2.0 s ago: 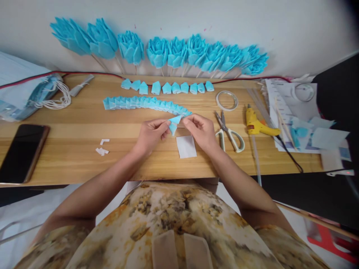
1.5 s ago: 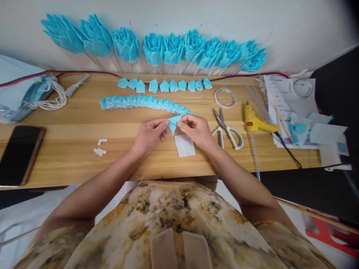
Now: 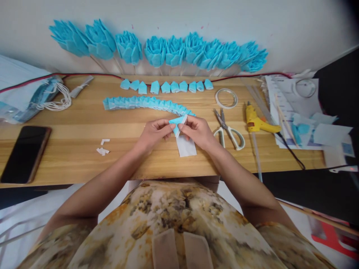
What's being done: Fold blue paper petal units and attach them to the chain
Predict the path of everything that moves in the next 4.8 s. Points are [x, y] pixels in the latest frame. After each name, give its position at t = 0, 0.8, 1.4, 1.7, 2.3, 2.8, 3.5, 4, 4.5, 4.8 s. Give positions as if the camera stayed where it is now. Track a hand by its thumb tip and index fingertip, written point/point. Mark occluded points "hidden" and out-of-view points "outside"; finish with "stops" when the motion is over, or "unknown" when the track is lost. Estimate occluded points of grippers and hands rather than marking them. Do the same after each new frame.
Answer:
blue folded paper petal: [178, 124] [176, 127] [177, 133] [176, 133] [176, 130] [177, 126] [179, 124] [172, 120] stops
left hand: [178, 124]/[172, 130] [177, 129]/[171, 132] [180, 132]/[172, 135] [181, 131]/[173, 134] [178, 129]/[173, 132] [177, 125]/[173, 128] [174, 118]/[172, 124] [174, 121]/[166, 128] stops
right hand: [177, 126]/[185, 130] [178, 121]/[181, 128] [180, 128]/[178, 128] [183, 128]/[178, 129] [184, 124]/[177, 124] [177, 125]/[182, 130] [178, 126]/[184, 129] [183, 121]/[180, 115] [175, 126]/[174, 127] [174, 126]/[177, 126]

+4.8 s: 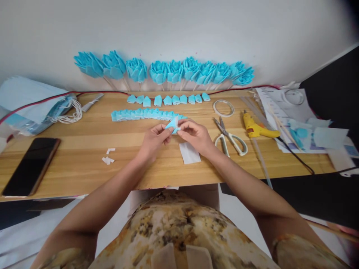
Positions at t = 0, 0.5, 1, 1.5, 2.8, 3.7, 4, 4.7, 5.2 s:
blue folded paper petal: [173, 126] [174, 126] [174, 128] [177, 137] [175, 135] [174, 132] [176, 132] stops
left hand: [175, 127]/[169, 135] [178, 129]/[171, 137] [177, 133]/[172, 137] [181, 140]/[175, 144] [179, 137]/[173, 142] [179, 133]/[174, 137] stops
right hand: [177, 133]/[180, 133] [179, 132]/[176, 123] [181, 133]/[176, 128] [181, 135]/[178, 136] [181, 133]/[177, 135] [186, 133]/[173, 125] [184, 126]/[181, 132] [185, 127]/[183, 132] [182, 131]/[183, 135]

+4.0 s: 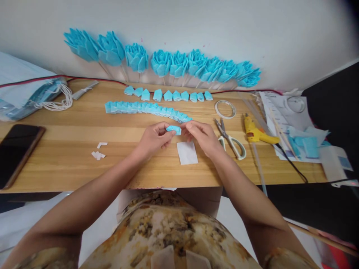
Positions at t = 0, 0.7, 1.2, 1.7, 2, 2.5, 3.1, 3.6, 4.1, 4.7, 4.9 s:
blue folded paper petal: [174, 130] [175, 129] [176, 131] [175, 131] [177, 130] [175, 132] [176, 128] [174, 129] [174, 131] [178, 136] [176, 134]
left hand: [177, 132]/[172, 135] [178, 133]/[172, 134] [179, 133]/[172, 136] [179, 131]/[170, 138] [174, 125]/[172, 132] [172, 123]/[167, 132] [181, 130]/[172, 133] [178, 131]/[171, 135] [177, 132]/[171, 136] [180, 139]/[173, 141] [178, 135]/[174, 137]
right hand: [184, 125]/[180, 130] [185, 126]/[182, 130] [182, 129]/[182, 134] [179, 133]/[182, 138] [179, 131]/[186, 137] [179, 133]/[184, 139] [179, 131]/[186, 138] [178, 131]/[186, 139] [182, 127]/[182, 136] [182, 129]/[182, 135] [186, 125]/[182, 132]

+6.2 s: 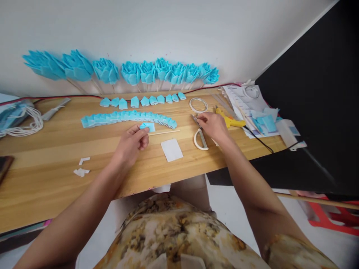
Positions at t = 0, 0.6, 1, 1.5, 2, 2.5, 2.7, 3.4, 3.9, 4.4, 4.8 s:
blue folded paper petal: [148, 127] [153, 132] [154, 134] [152, 133] [153, 134] [153, 134] [153, 133] [157, 135] [160, 130] stops
left hand: [151, 128]/[143, 135] [155, 133]/[149, 138] [156, 135]/[150, 140] [155, 135]/[149, 140] [156, 135]/[151, 139] [156, 135]/[150, 140] [156, 134]/[150, 140] [159, 136]/[156, 140] [163, 135]/[160, 132] [160, 136]/[154, 139] [158, 131]/[156, 137]
right hand: [199, 120]/[196, 120] [197, 117]/[195, 118] [165, 134]/[159, 135] [163, 136]/[157, 137] [163, 134]/[159, 137] [163, 133]/[159, 136] [162, 134]/[158, 137] [165, 132]/[157, 122] [162, 132]/[157, 119] [166, 135]/[156, 123] [166, 135]/[159, 122]

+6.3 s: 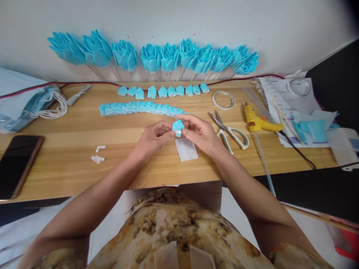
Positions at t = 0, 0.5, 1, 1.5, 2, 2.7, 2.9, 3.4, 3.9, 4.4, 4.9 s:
small white tape strip: hidden hidden hidden hidden hidden [217, 110] [208, 115] [183, 133] [180, 137] [179, 137] [182, 130]
left hand: [177, 132]/[173, 132] [177, 132]/[171, 134] [178, 135]/[173, 136] [178, 136]/[171, 136] [176, 132]/[169, 134] [175, 131]/[170, 136] [176, 132]/[171, 137] stops
right hand: [181, 131]/[173, 119] [181, 134]/[172, 119] [181, 133]/[174, 118] [184, 131]/[176, 119] [219, 116]/[215, 112] [219, 111]/[217, 112] [211, 114]/[208, 116] [189, 129]/[182, 131] [187, 133]/[181, 134] [185, 133]/[179, 135] [194, 125]/[186, 115]

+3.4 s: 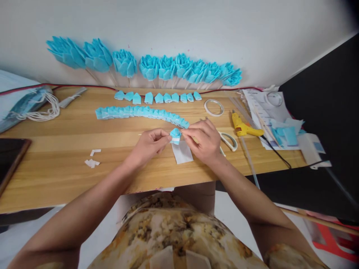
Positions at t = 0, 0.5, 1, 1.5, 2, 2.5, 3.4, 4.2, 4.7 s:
blue folded paper petal: [176, 136] [175, 137] [174, 138] [176, 134] [177, 134] [176, 133] [172, 129] stops
small white tape strip: [179, 137] [177, 140] [176, 140] [179, 133] [180, 134] [179, 133] [175, 128] stops
left hand: [174, 137]/[169, 143] [174, 138]/[170, 143] [175, 138]/[171, 142] [175, 137]/[170, 141] [177, 136]/[171, 143] [178, 139]/[171, 140] [172, 133]/[166, 138] stops
right hand: [185, 133]/[179, 135] [184, 136]/[178, 137] [182, 137]/[177, 138] [190, 129]/[183, 120] [179, 137]/[174, 124] [179, 137]/[175, 122] [177, 130]/[172, 120] [179, 131]/[172, 121] [174, 134]/[176, 136]

